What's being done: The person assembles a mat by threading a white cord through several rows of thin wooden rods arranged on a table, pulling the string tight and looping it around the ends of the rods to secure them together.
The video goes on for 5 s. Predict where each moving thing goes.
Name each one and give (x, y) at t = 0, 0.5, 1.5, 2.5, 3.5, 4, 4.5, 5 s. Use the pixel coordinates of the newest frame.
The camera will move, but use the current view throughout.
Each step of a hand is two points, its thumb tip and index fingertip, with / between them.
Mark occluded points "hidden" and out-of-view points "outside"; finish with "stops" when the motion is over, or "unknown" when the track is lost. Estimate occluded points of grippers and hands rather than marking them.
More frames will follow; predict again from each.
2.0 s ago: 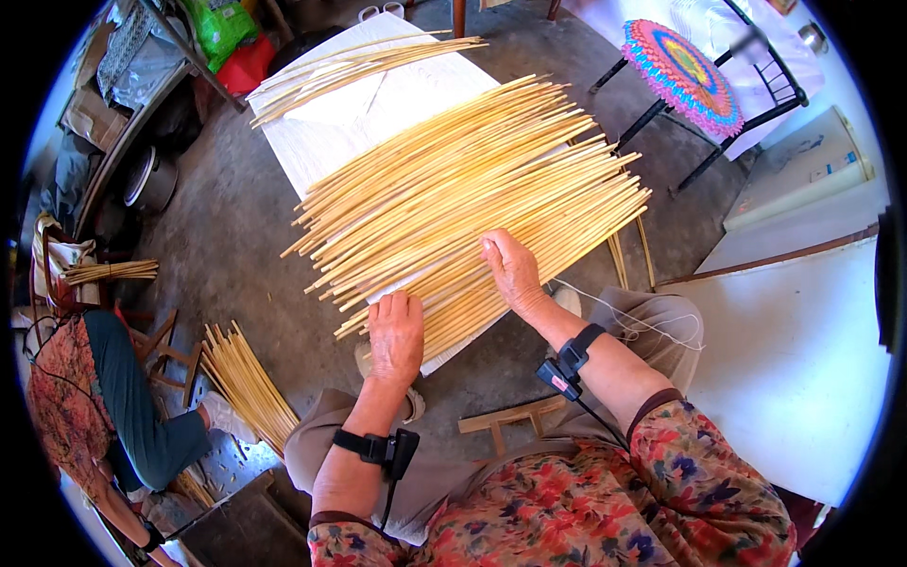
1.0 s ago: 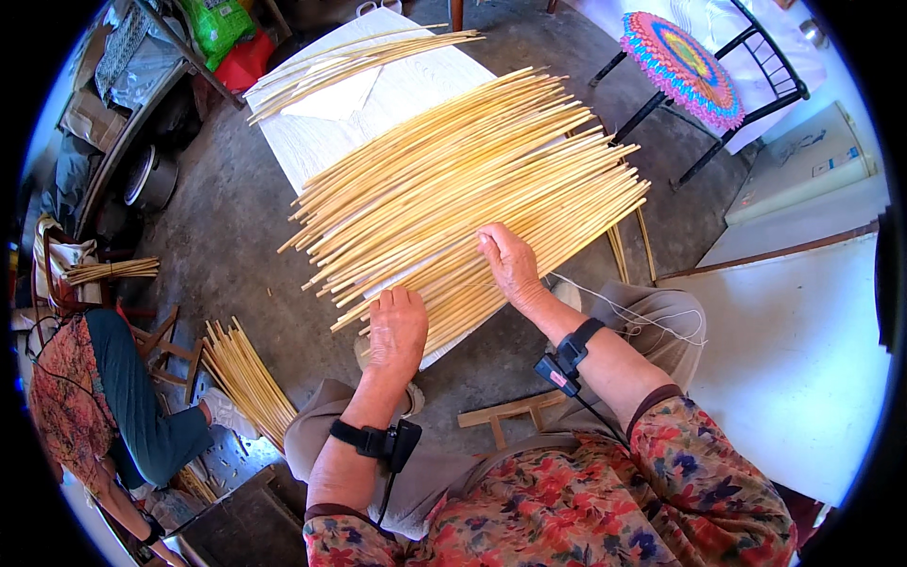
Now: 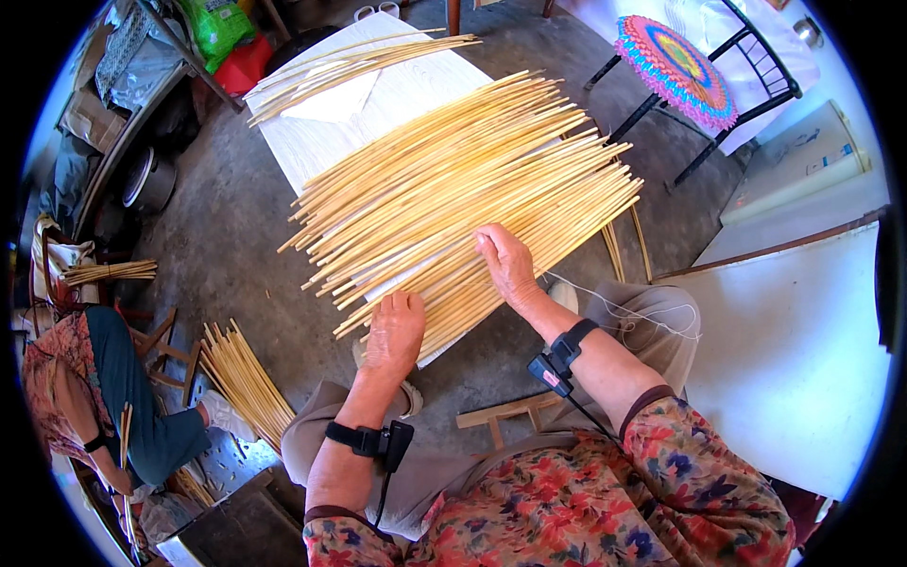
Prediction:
right hand: (482, 240)/(479, 235) (482, 239)/(480, 234) (479, 288)/(478, 283) (475, 299)/(480, 296) (463, 309)/(458, 296) stops

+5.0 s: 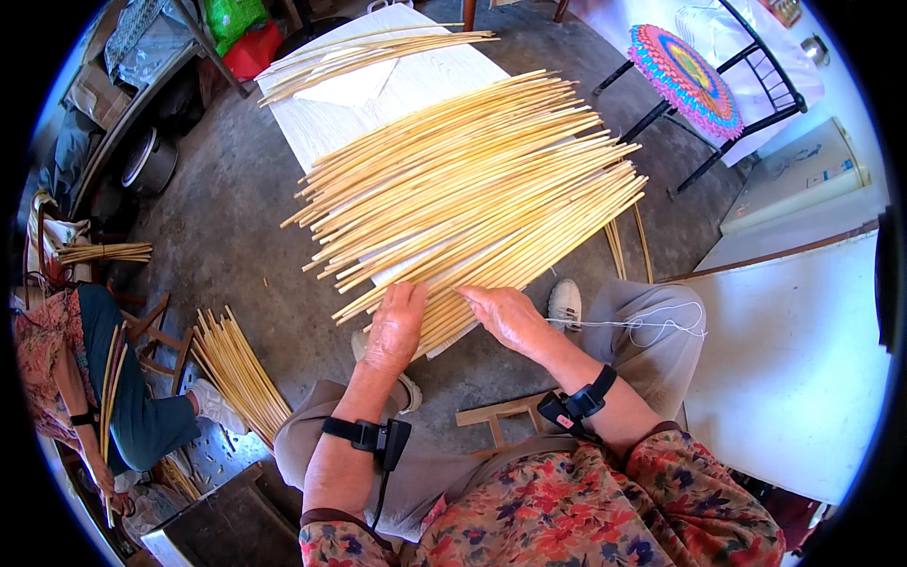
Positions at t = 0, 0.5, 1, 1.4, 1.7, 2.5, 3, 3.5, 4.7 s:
white cord: (642, 323) (642, 325) (642, 325) (641, 324) (640, 323) (639, 323) (642, 325) (519, 313) (463, 262)
right hand: (472, 307)/(462, 291) (472, 306)/(459, 289) (467, 305)/(458, 291) (465, 300)/(458, 289) (462, 293)/(459, 289) (453, 265)/(455, 292) (464, 272)/(471, 287) (450, 272)/(456, 272) (460, 221)/(450, 219)

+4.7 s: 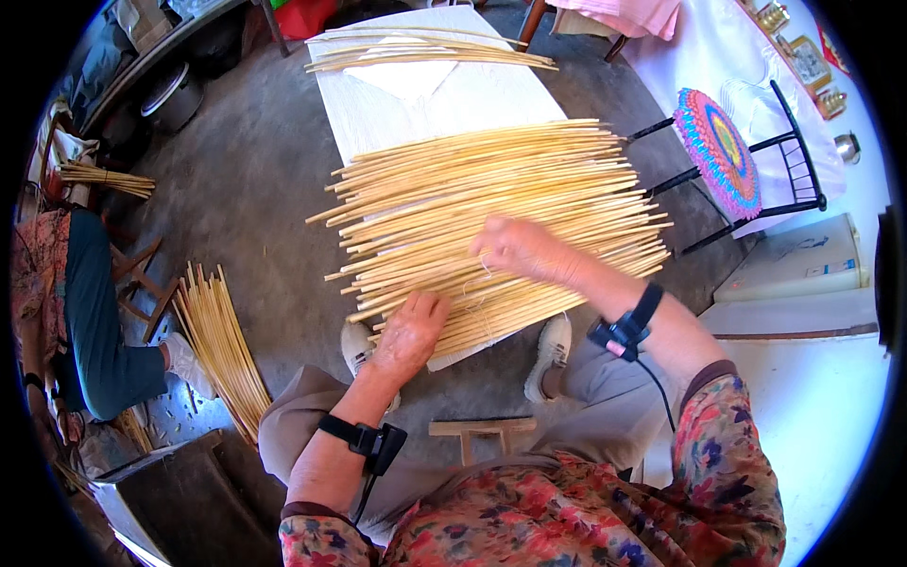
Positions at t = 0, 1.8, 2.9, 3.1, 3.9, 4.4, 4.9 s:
white cord: (482, 288) (507, 211) (477, 205) (474, 202) (520, 205) (544, 215) (494, 199)
left hand: (432, 322)/(442, 303) (434, 323)/(443, 306) (459, 338)/(458, 300) (472, 350)/(467, 302) (468, 343)/(459, 299) (457, 332)/(448, 297) (452, 338)/(452, 305)
right hand: (489, 248)/(479, 243) (543, 127)/(541, 132) (502, 92)/(501, 97) (498, 90)/(498, 95) (573, 115)/(567, 121) (619, 149)/(612, 152) (538, 90)/(535, 94)

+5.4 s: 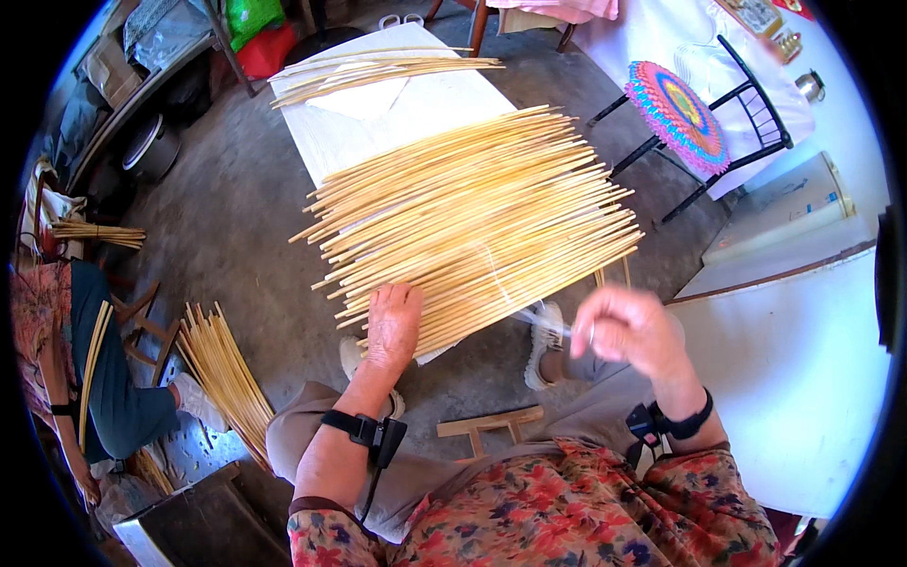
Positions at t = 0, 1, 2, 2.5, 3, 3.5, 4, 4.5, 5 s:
mat of thin wooden rods: (466, 225) (468, 216) (452, 216) (446, 216) stops
white cord: (517, 305) (487, 341) hidden hidden hidden hidden hidden hidden hidden
left hand: (415, 307)/(417, 300) (405, 310)/(403, 302) (413, 319)/(415, 310) (407, 312)/(407, 302) (408, 319)/(408, 313) (412, 313)/(412, 307) (424, 323)/(420, 315) (427, 324)/(426, 306) (406, 309)/(408, 305)
right hand: (587, 330)/(579, 333) (519, 246)/(517, 240) (478, 178)/(474, 175) (457, 174)/(453, 172) (484, 159)/(474, 156) (448, 306)/(456, 299) (453, 287)/(458, 285) (438, 268)/(441, 262) (481, 269)/(481, 264)

